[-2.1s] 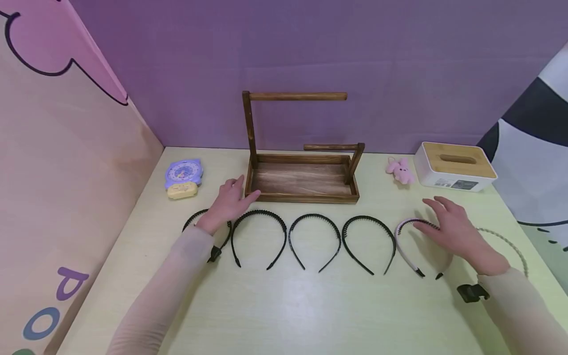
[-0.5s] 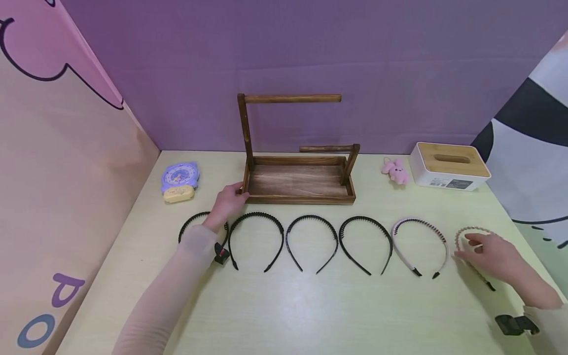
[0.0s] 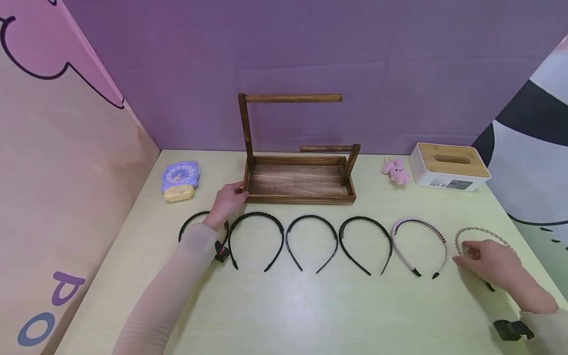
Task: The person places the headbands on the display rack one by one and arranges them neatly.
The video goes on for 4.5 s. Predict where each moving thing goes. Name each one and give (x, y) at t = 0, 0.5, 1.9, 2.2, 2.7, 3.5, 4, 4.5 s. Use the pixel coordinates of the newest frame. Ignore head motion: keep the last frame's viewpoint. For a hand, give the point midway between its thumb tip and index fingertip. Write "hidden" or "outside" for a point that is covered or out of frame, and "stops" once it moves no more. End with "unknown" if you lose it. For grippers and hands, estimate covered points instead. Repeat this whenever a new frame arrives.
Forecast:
thin beige braided headband: (478, 229) (474, 230) (474, 227) (473, 226) (471, 215) (438, 143) (413, 110) (391, 98)
right hand: (463, 249) (459, 249) (462, 247) (462, 247) (470, 238) (441, 175) (418, 141) (399, 128)

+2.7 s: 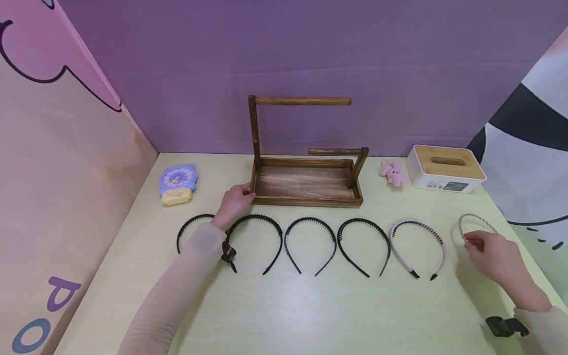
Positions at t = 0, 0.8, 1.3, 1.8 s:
thin beige braided headband: (472, 216) (441, 145) (416, 112) (395, 100)
right hand: (467, 238) (439, 177) (416, 143) (398, 130)

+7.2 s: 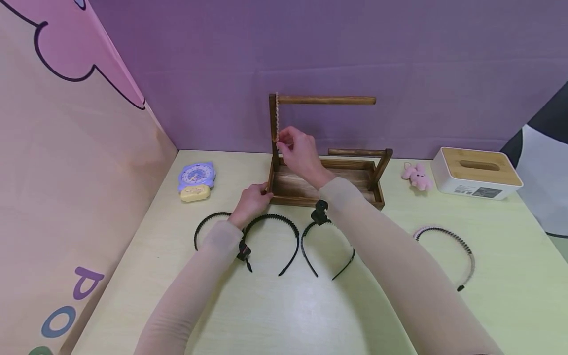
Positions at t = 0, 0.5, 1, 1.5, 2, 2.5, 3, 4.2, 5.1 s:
right hand: (288, 142) (287, 142) (290, 142) (310, 152) (343, 174) (373, 194) (399, 215) (427, 253) (424, 256)

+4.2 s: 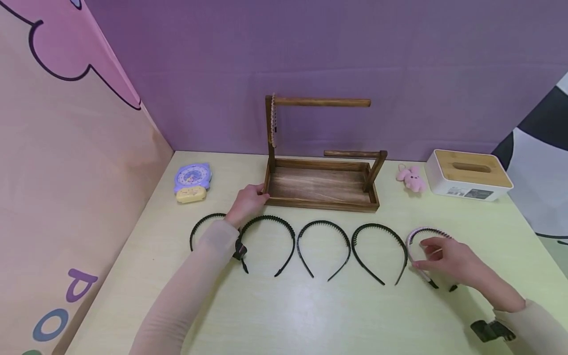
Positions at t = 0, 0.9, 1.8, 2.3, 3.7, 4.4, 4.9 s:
pink headband with black teeth: (430, 229) (431, 228) (428, 211) (422, 191) (418, 123) (391, 107) (375, 99)
right hand: (421, 253) (418, 256) (431, 237) (432, 214) (423, 157) (396, 139) (381, 133)

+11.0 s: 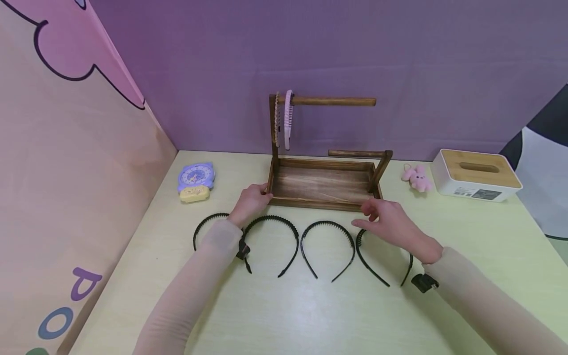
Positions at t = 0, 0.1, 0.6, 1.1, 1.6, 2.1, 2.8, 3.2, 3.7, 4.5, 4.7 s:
black toothed headband: (360, 235) (360, 235) (360, 235) (360, 235) (376, 224) (380, 224) (387, 217) (394, 206) (404, 184) (415, 142) (413, 133)
right hand: (366, 216) (367, 221) (372, 239) (368, 244) (366, 246) (367, 246) (380, 238) (394, 224) (408, 202) (417, 160) (416, 151)

